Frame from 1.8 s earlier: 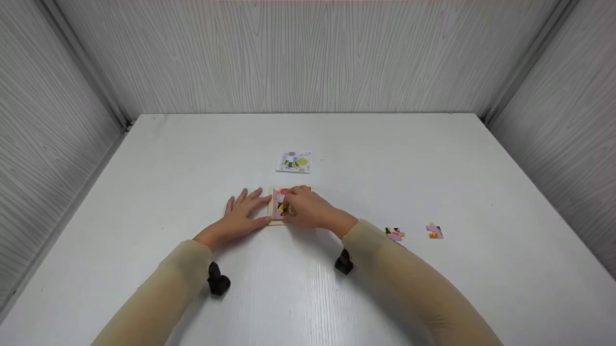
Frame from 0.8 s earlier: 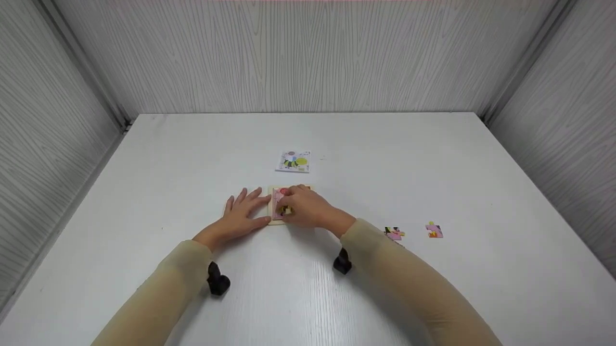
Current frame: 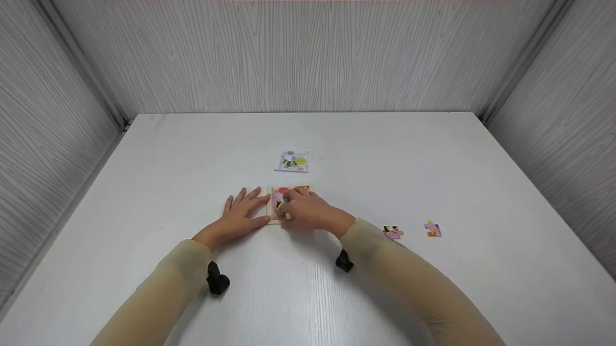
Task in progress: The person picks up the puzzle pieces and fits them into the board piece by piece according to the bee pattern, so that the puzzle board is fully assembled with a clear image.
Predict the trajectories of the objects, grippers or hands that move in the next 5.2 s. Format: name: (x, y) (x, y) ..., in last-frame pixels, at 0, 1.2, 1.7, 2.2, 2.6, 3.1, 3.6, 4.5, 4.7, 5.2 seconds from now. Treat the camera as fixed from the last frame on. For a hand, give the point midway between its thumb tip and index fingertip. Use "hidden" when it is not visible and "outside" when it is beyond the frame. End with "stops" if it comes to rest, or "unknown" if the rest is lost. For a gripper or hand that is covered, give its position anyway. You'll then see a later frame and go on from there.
right hand: (276, 214) (278, 209) (299, 205) (321, 204) (337, 204) (357, 206) (378, 208) (391, 229) (391, 229) (383, 226)

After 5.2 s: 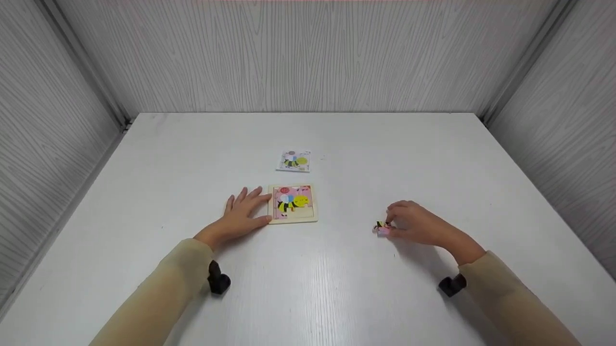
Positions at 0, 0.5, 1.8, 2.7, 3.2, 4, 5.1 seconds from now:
pink puzzle piece with black and yellow stripes: (382, 229) (366, 224) (317, 220) (298, 217) (292, 213) stops
right hand: (384, 227) (368, 223) (317, 216) (301, 214) (293, 212) (293, 209) (290, 208)

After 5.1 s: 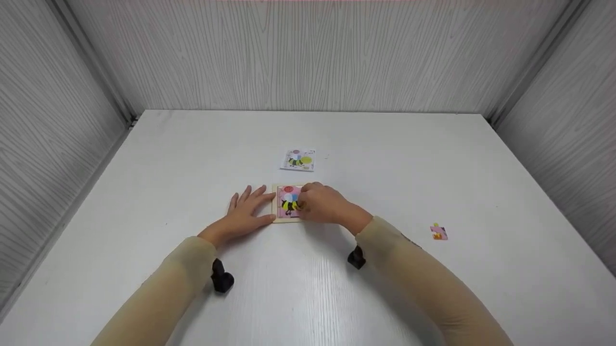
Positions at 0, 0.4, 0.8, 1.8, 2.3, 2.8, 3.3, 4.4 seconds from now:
right hand: (293, 207) (294, 208) (291, 207) (291, 213) (292, 213) (302, 207) (315, 205) (367, 201)

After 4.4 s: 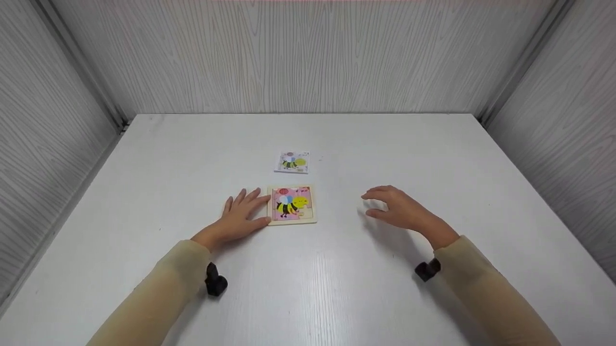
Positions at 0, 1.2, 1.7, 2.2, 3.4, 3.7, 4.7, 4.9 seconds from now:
pink corner puzzle piece with orange patch: (433, 231) (433, 231) (433, 231) (434, 231) (403, 220) (392, 217) (358, 214) (350, 213)
right hand: (361, 202) (421, 207) (431, 219) (432, 229) (402, 217) (392, 215) (358, 213) (351, 211)

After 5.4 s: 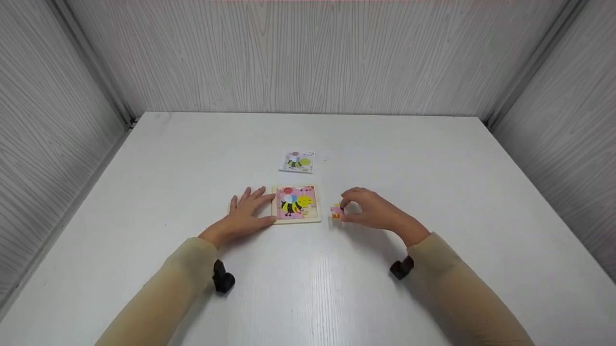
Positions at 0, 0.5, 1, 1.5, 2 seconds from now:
pink corner puzzle piece with orange patch: (337, 212) (320, 213) (310, 213) stops
right hand: (337, 210) (320, 209) (310, 210) stops

